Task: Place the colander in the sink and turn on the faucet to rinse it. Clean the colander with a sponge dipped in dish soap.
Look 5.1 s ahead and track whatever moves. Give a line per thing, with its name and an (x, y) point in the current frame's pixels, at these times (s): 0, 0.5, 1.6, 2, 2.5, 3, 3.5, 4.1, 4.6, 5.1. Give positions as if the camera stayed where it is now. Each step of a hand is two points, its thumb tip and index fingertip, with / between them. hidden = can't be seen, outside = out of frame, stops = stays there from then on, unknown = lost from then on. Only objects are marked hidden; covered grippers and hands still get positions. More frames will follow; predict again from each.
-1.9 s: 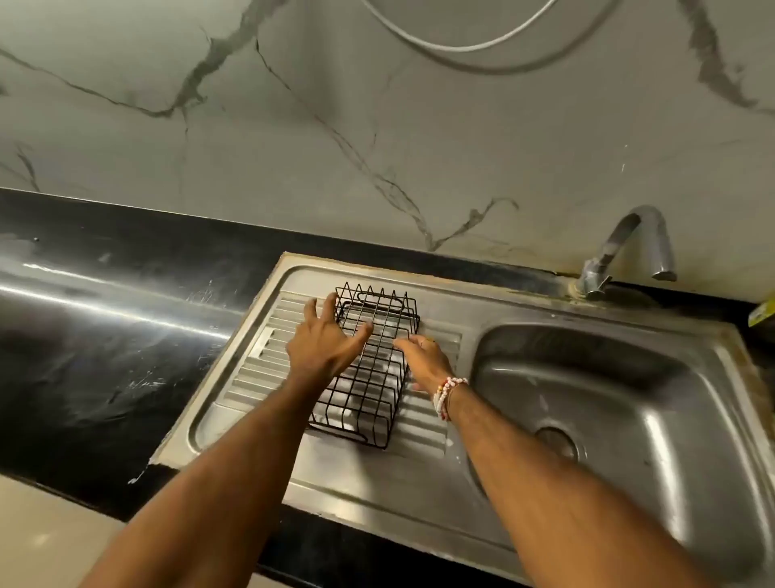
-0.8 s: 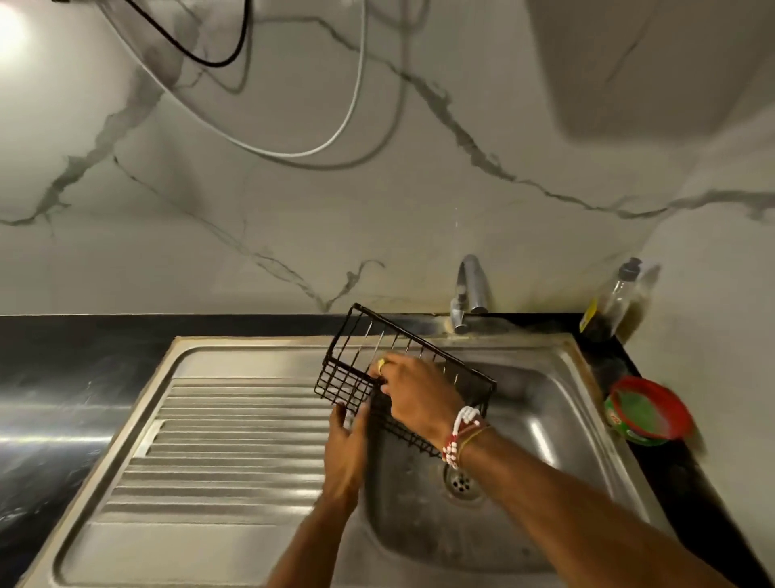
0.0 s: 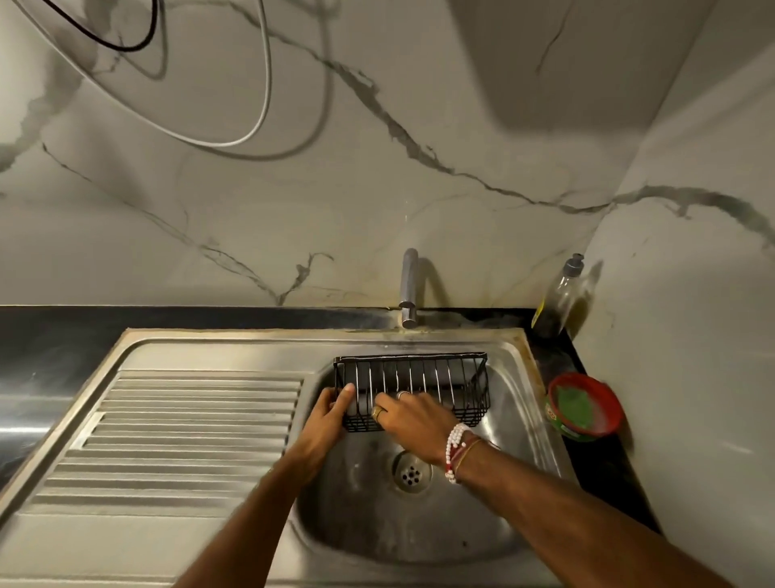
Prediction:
black wire basket colander: (412, 390) (398, 384) (400, 377) (404, 373) (405, 367) (395, 378) (391, 376) (395, 385) (423, 412) (422, 408)
green sponge: (578, 406) (578, 406) (578, 406) (578, 406) (578, 406) (578, 406) (578, 406) (578, 406) (566, 396) (500, 390)
left hand: (357, 386)/(356, 390) (345, 378)/(349, 372) (342, 366)/(346, 368) (348, 360)/(351, 361) (348, 360)/(352, 359) (339, 367)/(341, 364) (333, 366)/(336, 372) (340, 374)/(340, 376) (366, 390)/(352, 395) (366, 390)/(355, 398)
right hand: (396, 412)/(387, 412) (413, 321)/(421, 308) (370, 359)/(402, 328) (360, 366)/(385, 329) (333, 372)/(357, 335) (401, 324)/(404, 314) (400, 312)/(403, 313) (493, 348)/(494, 333) (559, 400)/(570, 393) (576, 390)/(583, 394)

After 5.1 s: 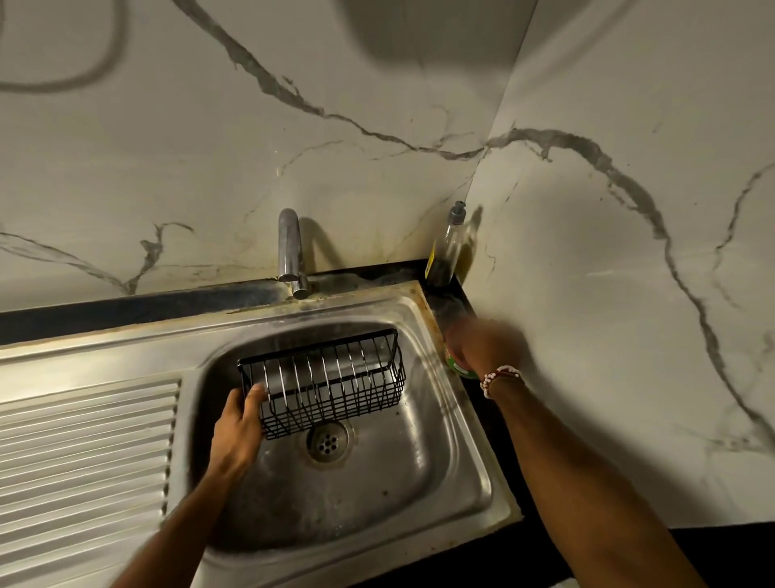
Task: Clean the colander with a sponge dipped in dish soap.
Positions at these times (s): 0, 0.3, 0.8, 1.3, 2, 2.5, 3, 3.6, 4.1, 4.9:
black wire basket colander: (325, 382) (330, 381) (322, 389) (311, 385) (290, 383) (278, 387) (287, 395) (304, 381) (294, 379) (285, 399)
green sponge: (400, 347) (356, 353) (263, 366) (241, 361) (275, 348) (285, 342) (299, 328) (265, 346) (302, 322) (312, 348)
left hand: (256, 380)/(249, 387) (264, 376)/(267, 383) (246, 403)/(251, 420) (233, 401)/(240, 414) (210, 401)/(220, 401) (194, 408)/(209, 405) (191, 428)/(223, 422) (223, 343)/(265, 357) (208, 349)/(240, 352) (207, 358)/(237, 360)
right hand: (467, 333)/(474, 335) (480, 320)/(477, 311) (269, 381)/(267, 369) (244, 375)/(243, 364) (285, 363)/(279, 344) (294, 359)/(283, 340) (296, 329)/(296, 318) (272, 346)/(267, 333) (313, 335)/(307, 311) (294, 354)/(305, 319)

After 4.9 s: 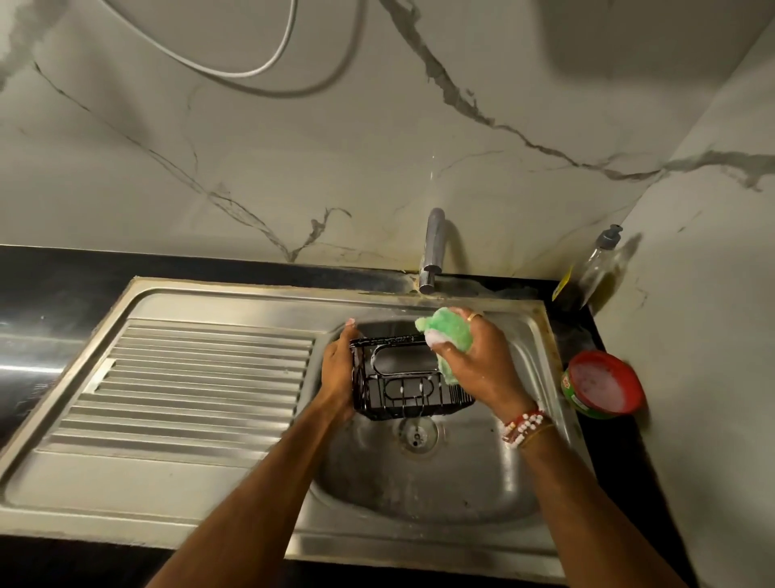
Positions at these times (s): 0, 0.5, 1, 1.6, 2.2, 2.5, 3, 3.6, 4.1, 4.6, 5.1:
black wire basket colander: (409, 376) (416, 372) (431, 375) (427, 373) (405, 374) (395, 377) (412, 376) (425, 381) (415, 382) (415, 374) (412, 380)
green sponge: (446, 336) (427, 323) (402, 325) (439, 321) (450, 317) (432, 320) (428, 328) (465, 306) (439, 316) (454, 305) (439, 312)
left hand: (353, 323)/(373, 332) (387, 319)/(400, 333) (356, 332)/(373, 356) (343, 343)/(365, 353) (327, 346)/(346, 358) (315, 346)/(334, 354) (381, 318)/(388, 334) (403, 356)/(407, 364) (389, 355)/(395, 367) (375, 352)/(374, 369) (364, 348)/(371, 364)
right hand: (429, 337)/(442, 309) (418, 325)/(427, 290) (408, 336)/(397, 300) (448, 341)/(438, 302) (463, 332)/(452, 298) (437, 332)/(430, 301) (437, 331)/(422, 312) (476, 297)/(470, 285) (441, 318)/(424, 304) (454, 303)/(444, 287) (431, 309)/(423, 297)

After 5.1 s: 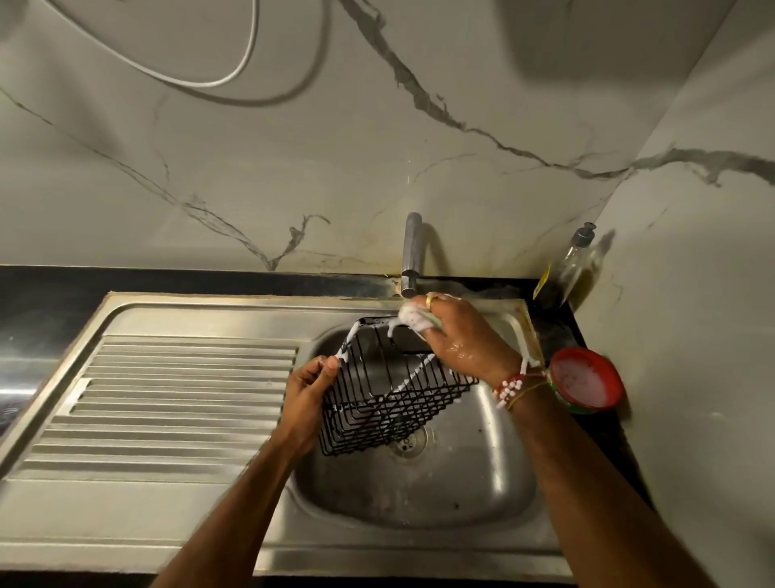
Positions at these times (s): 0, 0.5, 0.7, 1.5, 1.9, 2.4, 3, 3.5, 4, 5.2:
black wire basket colander: (392, 386) (403, 371) (392, 368) (376, 372) (371, 371) (372, 369) (415, 365) (403, 370) (398, 361) (375, 355)
green sponge: (417, 316) (386, 318) (385, 310) (403, 314) (431, 313) (414, 313) (370, 321) (409, 318) (355, 349) (448, 305)
left hand: (343, 357)/(352, 372) (370, 325)/(381, 344) (371, 320)/(368, 344) (339, 325)/(327, 356) (317, 335)/(305, 368) (314, 327)/(313, 351) (330, 303)/(355, 336) (313, 329)/(334, 354) (304, 327)/(325, 355) (284, 329)/(305, 345)
right hand: (408, 314)/(400, 302) (388, 314)/(383, 305) (388, 317)/(377, 308) (412, 319)/(407, 301) (442, 320)/(439, 302) (418, 318)/(409, 305) (374, 327)/(363, 303) (408, 335)/(406, 320) (357, 368)/(348, 351) (452, 319)/(440, 304)

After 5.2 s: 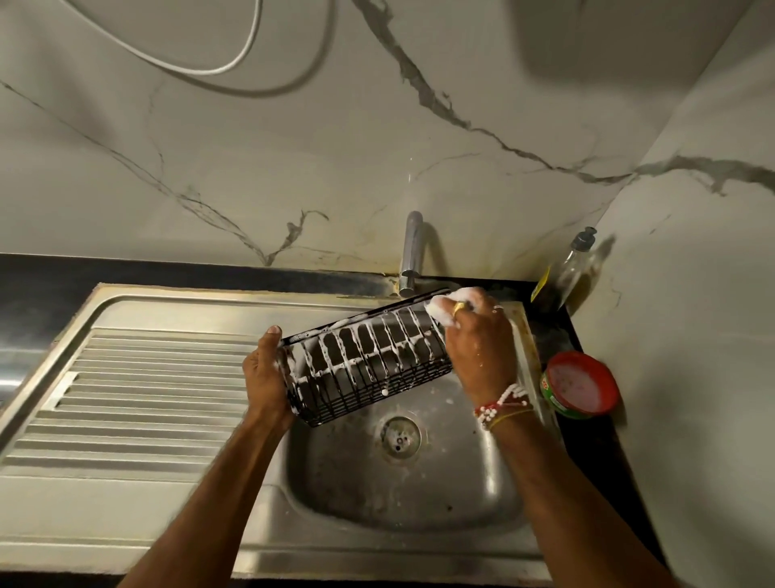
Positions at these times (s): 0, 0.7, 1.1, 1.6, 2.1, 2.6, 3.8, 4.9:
black wire basket colander: (373, 355) (372, 365) (376, 364) (415, 346) (412, 367) (389, 352) (372, 356) (369, 365)
green sponge: (448, 307) (446, 313) (460, 302) (409, 301) (384, 344) (371, 367) (417, 307) (435, 314)
left hand: (280, 328)/(301, 344) (278, 337)/(304, 350) (278, 344)/(314, 349) (362, 310)/(390, 316) (347, 310)/(370, 332) (317, 303)/(333, 328) (306, 320)/(316, 332) (299, 326)/(310, 339)
right hand: (452, 321)/(440, 305) (449, 328)/(436, 309) (459, 302)/(446, 288) (407, 298)/(401, 274) (383, 359)/(371, 335) (353, 363)/(356, 353) (409, 308)/(416, 295) (422, 315)/(428, 300)

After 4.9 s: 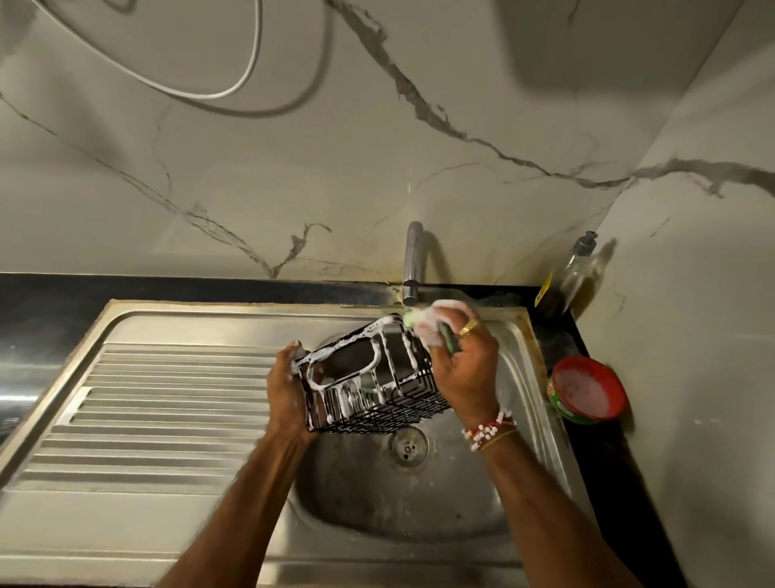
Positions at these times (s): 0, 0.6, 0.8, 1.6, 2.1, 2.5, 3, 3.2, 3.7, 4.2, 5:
black wire basket colander: (373, 375) (388, 381) (393, 382) (385, 392) (404, 396) (409, 403) (416, 384) (416, 380) (411, 378) (413, 381) (411, 384)
green sponge: (436, 324) (383, 334) (342, 346) (417, 318) (417, 317) (396, 315) (385, 350) (362, 355) (350, 349) (367, 350) (389, 372)
left hand: (303, 338)/(315, 351) (324, 333)/(352, 348) (321, 332)/(355, 342) (292, 335)/(323, 349) (381, 378)/(372, 331) (334, 366)/(348, 359) (332, 369)/(346, 367) (330, 367)/(347, 366) (326, 370)/(344, 366) (328, 375)/(348, 372) (327, 379)/(345, 382)
right hand: (423, 324)/(429, 310) (379, 347)/(378, 325) (344, 361)/(337, 338) (419, 328)/(403, 310) (417, 326)/(398, 318) (384, 319)/(382, 313) (382, 368)/(377, 323) (355, 369)/(353, 339) (352, 357)/(352, 337) (374, 364)/(375, 342) (384, 380)/(387, 364)

